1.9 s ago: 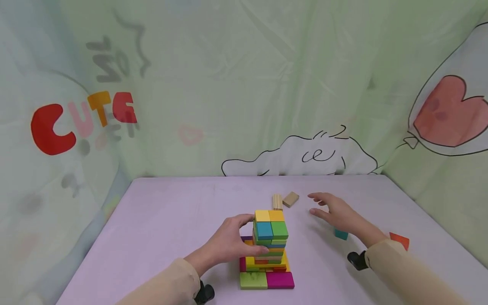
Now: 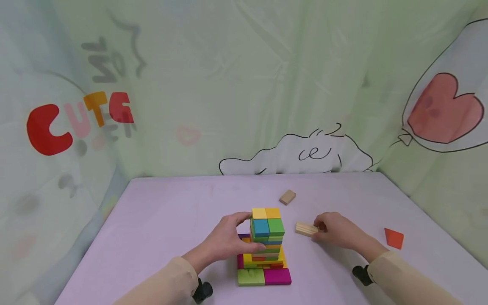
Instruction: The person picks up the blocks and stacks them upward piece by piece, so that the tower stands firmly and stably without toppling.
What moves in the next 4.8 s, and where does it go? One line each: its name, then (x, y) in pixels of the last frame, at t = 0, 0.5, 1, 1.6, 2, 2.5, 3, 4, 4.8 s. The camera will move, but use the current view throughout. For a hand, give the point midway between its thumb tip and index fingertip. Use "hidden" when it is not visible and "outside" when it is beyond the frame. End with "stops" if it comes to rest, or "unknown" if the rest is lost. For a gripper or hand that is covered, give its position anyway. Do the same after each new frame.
striped light wooden block: (307, 230) (303, 213) (271, 205) (266, 209) stops
plain tan wooden block: (287, 197) (287, 197) (287, 197) (287, 197) (287, 197) (287, 197) (287, 197) (285, 200) (299, 217)
right hand: (324, 234) (320, 219) (292, 209) (288, 213) (288, 213) (288, 214) (294, 192) (299, 205) (307, 221)

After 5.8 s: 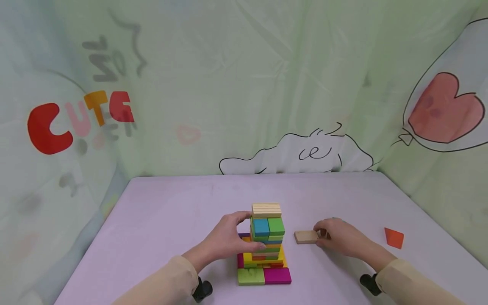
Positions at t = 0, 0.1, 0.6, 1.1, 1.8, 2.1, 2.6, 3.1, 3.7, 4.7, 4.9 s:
plain tan wooden block: (307, 237) (306, 237) (306, 225) (280, 220) (268, 222) stops
right hand: (326, 239) (326, 239) (326, 231) (304, 227) (293, 227) (294, 226) (296, 217) (289, 223) stops

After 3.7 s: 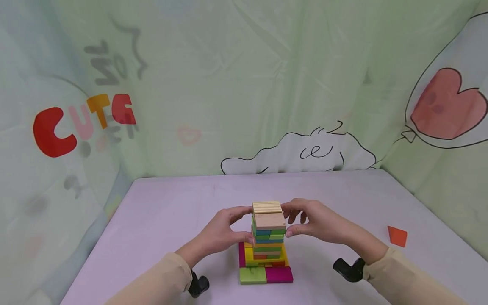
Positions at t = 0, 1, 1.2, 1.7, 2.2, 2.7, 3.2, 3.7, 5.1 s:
left hand: (269, 223) (268, 221) (268, 221) (269, 219) (272, 217) stops
right hand: (290, 222) (289, 222) (289, 221) (289, 217) (284, 216) (284, 216) (284, 216) (303, 198) (342, 233)

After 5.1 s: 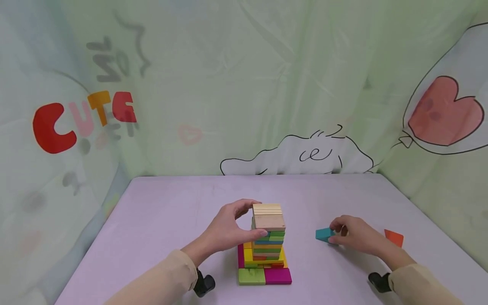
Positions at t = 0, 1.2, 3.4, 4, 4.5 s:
teal triangular block: (326, 235) (265, 205) stops
orange triangular block: (394, 238) (394, 238) (387, 237) (364, 237) (319, 218)
right hand: (340, 235) (280, 205) (393, 235) (378, 237) (337, 220)

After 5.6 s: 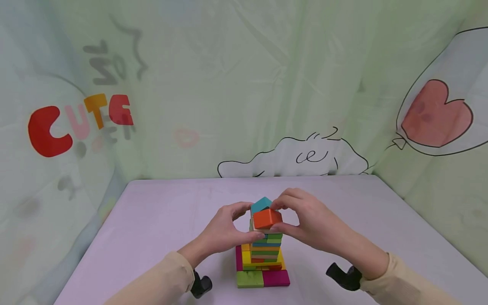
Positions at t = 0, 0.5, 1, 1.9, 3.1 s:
right hand: (283, 222) (280, 212) (271, 211) (276, 211) (279, 209)

